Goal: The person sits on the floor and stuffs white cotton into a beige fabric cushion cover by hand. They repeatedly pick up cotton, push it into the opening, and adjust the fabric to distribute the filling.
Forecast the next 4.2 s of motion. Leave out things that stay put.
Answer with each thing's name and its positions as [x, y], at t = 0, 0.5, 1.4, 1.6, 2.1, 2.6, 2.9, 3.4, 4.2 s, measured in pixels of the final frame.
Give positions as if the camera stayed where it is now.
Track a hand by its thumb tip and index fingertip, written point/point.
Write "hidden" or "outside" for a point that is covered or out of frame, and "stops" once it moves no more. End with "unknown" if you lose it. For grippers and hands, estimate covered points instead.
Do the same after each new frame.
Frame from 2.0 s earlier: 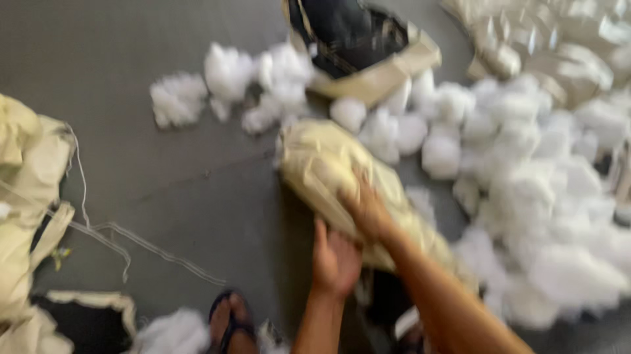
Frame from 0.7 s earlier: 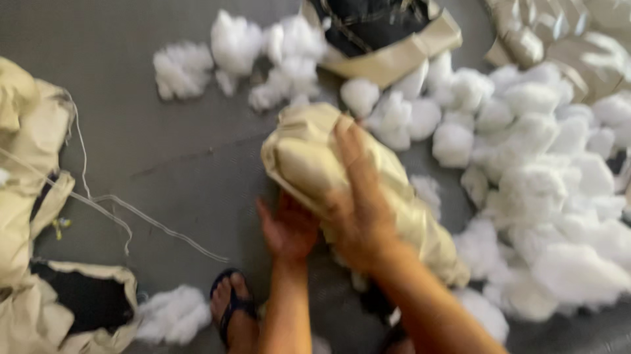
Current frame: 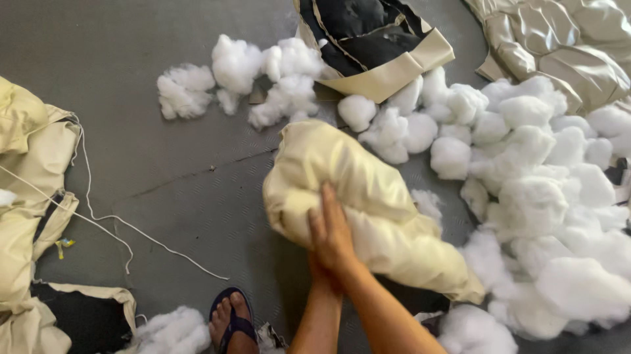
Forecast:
beige cushion cover: [355, 206] [351, 203] [337, 202] [319, 198] [308, 197] [307, 198] [306, 199] [307, 195] [316, 211]
left hand: [316, 206]/[332, 187] [308, 220]/[333, 198] [318, 227]/[322, 219] [287, 212]/[297, 205] [275, 204]/[271, 198] [280, 238]/[288, 238] [278, 228]/[282, 224] [271, 230]/[245, 226] [313, 256]/[311, 237]
right hand: [306, 200]/[319, 172] [317, 213]/[332, 180] [346, 265]/[361, 217] [381, 281]/[398, 237] [354, 283]/[374, 256] [365, 303]/[387, 283] [386, 286]/[383, 288] [378, 242]/[364, 237] [343, 266]/[342, 230]

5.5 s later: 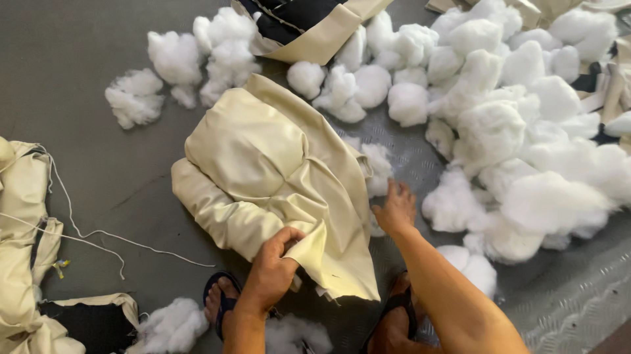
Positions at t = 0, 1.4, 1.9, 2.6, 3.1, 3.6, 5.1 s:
beige cushion cover: [276, 182] [280, 187] [251, 194] [261, 182] [259, 181] [254, 181] [259, 171]
loose clump of white cotton: [375, 169] [404, 177] [389, 174] [378, 162] [351, 196] [330, 180] [330, 180]
left hand: [302, 253]/[308, 243] [314, 248]/[319, 231] [139, 250]/[127, 226] [313, 235]/[310, 189] [351, 233]/[352, 223] [322, 205]/[309, 169] [293, 211]/[292, 199]
right hand: [375, 208]/[388, 179] [418, 198]/[420, 194] [371, 226]/[401, 207] [388, 183]/[377, 177] [354, 235]/[356, 220] [453, 160]/[458, 146] [299, 234]/[297, 224]

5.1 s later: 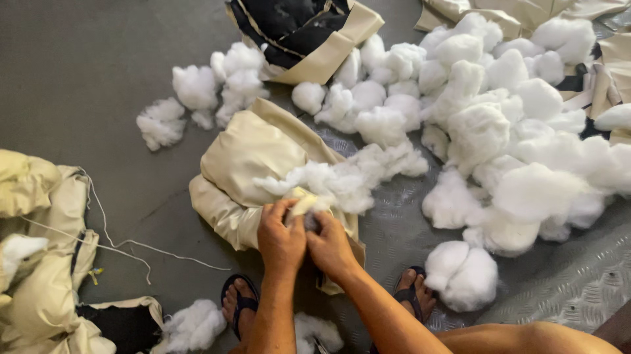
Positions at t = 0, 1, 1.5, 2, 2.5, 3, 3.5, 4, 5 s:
beige cushion cover: [266, 177] [265, 176] [265, 185] [271, 186] [265, 186] [264, 179] [267, 187] [275, 195] [268, 189]
loose clump of white cotton: [333, 182] [333, 182] [334, 193] [357, 194] [339, 199] [339, 199] [339, 199] [359, 203] [374, 182]
left hand: [298, 213]/[297, 201] [285, 234]/[285, 229] [332, 250]/[334, 242] [359, 231]/[369, 217] [333, 217]/[332, 206] [304, 204]/[303, 198] [303, 232]/[302, 227] [345, 256]/[342, 247] [328, 216]/[329, 209]
right hand: [305, 234]/[303, 226] [312, 271]/[300, 250] [331, 200]/[325, 185] [369, 206]/[368, 203] [415, 182]/[416, 167] [310, 235]/[307, 225] [321, 251]/[315, 240] [319, 202]/[311, 190] [404, 157]/[402, 148]

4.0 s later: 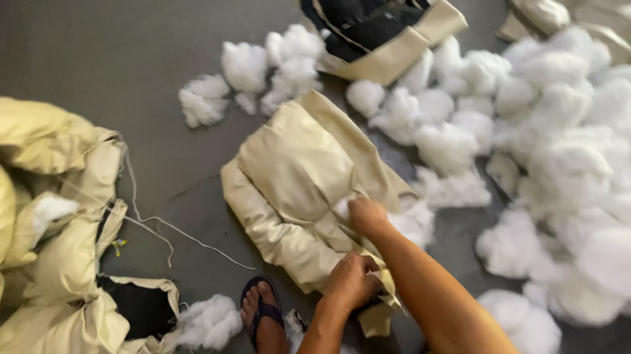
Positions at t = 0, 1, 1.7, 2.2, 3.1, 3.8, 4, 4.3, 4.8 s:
beige cushion cover: [311, 197] [305, 189] [306, 183] [304, 181] [307, 188] [303, 189] [304, 191] [306, 189] [305, 183]
loose clump of white cotton: [394, 218] [430, 209] [397, 230] [397, 230] [397, 230] [411, 205] [401, 214] [394, 225] [400, 219]
left hand: [376, 277]/[373, 266] [363, 229]/[365, 222] [356, 230]/[353, 223] [340, 218]/[338, 214] [333, 263]/[335, 257] [369, 257]/[375, 249] [382, 261]/[391, 249] [377, 263]/[386, 252] [353, 219]/[349, 213]
right hand: [351, 209]/[344, 195] [475, 190]/[475, 180] [351, 251]/[354, 252] [341, 267]/[337, 253] [361, 246]/[353, 232] [425, 193]/[420, 186] [404, 224]/[397, 209] [385, 242]/[383, 234] [407, 226]/[404, 223]

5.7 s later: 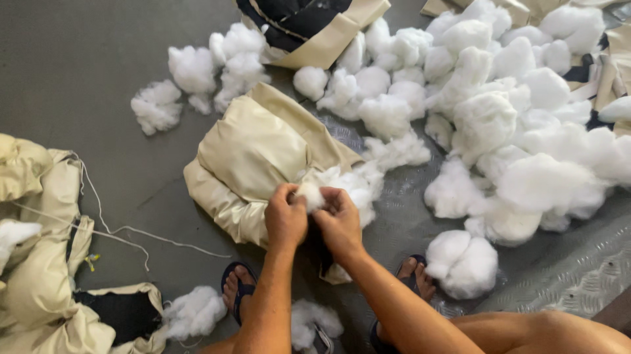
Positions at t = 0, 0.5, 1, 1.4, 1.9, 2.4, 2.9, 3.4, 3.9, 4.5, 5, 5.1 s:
loose clump of white cotton: [350, 189] [350, 189] [350, 189] [350, 189] [353, 171] [355, 192] [345, 173] [348, 164] stops
left hand: [303, 193]/[299, 187] [318, 212]/[317, 207] [325, 231]/[322, 228] [338, 248]/[336, 242] [349, 219]/[353, 209] [345, 220]/[347, 216] [315, 188]/[311, 182] [303, 194]/[298, 189] [293, 197]/[290, 191] [281, 193]/[279, 190] [297, 193]/[294, 189] [312, 201]/[310, 196]
right hand: [312, 212]/[316, 191] [299, 250]/[297, 237] [304, 274]/[304, 265] [335, 206]/[324, 170] [364, 180]/[359, 170] [354, 199]/[355, 189] [336, 203]/[332, 184] [311, 219]/[307, 206] [295, 241]/[287, 228] [305, 229]/[308, 210] [297, 242]/[292, 218] [299, 244]/[294, 224]

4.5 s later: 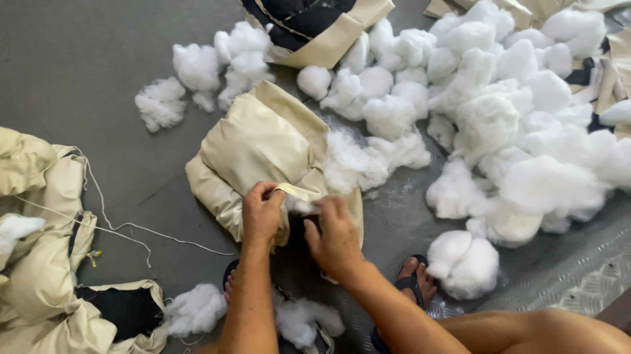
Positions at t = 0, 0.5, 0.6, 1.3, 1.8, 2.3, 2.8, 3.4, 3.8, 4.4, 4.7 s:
beige cushion cover: [268, 165] [269, 168] [269, 170] [270, 170] [261, 174] [253, 177] [252, 173] [254, 173] [253, 170] [252, 177] [256, 182]
loose clump of white cotton: [352, 162] [352, 162] [352, 162] [352, 162] [352, 162] [352, 162] [352, 162] [352, 162] [352, 162] [359, 165] [368, 180]
left hand: [283, 190]/[282, 188] [299, 191]/[297, 187] [314, 199]/[313, 193] [240, 220]/[269, 199] [255, 203]/[271, 188] [237, 214]/[250, 205] [225, 209]/[243, 192] [247, 209]/[259, 195] [266, 214]/[267, 203] [252, 229]/[259, 220] [258, 230]/[265, 222]
right hand: [308, 226]/[311, 207] [299, 240]/[294, 215] [300, 242]/[296, 222] [328, 207]/[320, 216] [292, 246]/[301, 225] [287, 268]/[284, 259] [285, 235]/[278, 224] [283, 245]/[273, 226] [289, 247]/[283, 235] [339, 198]/[333, 172] [357, 204]/[349, 201]

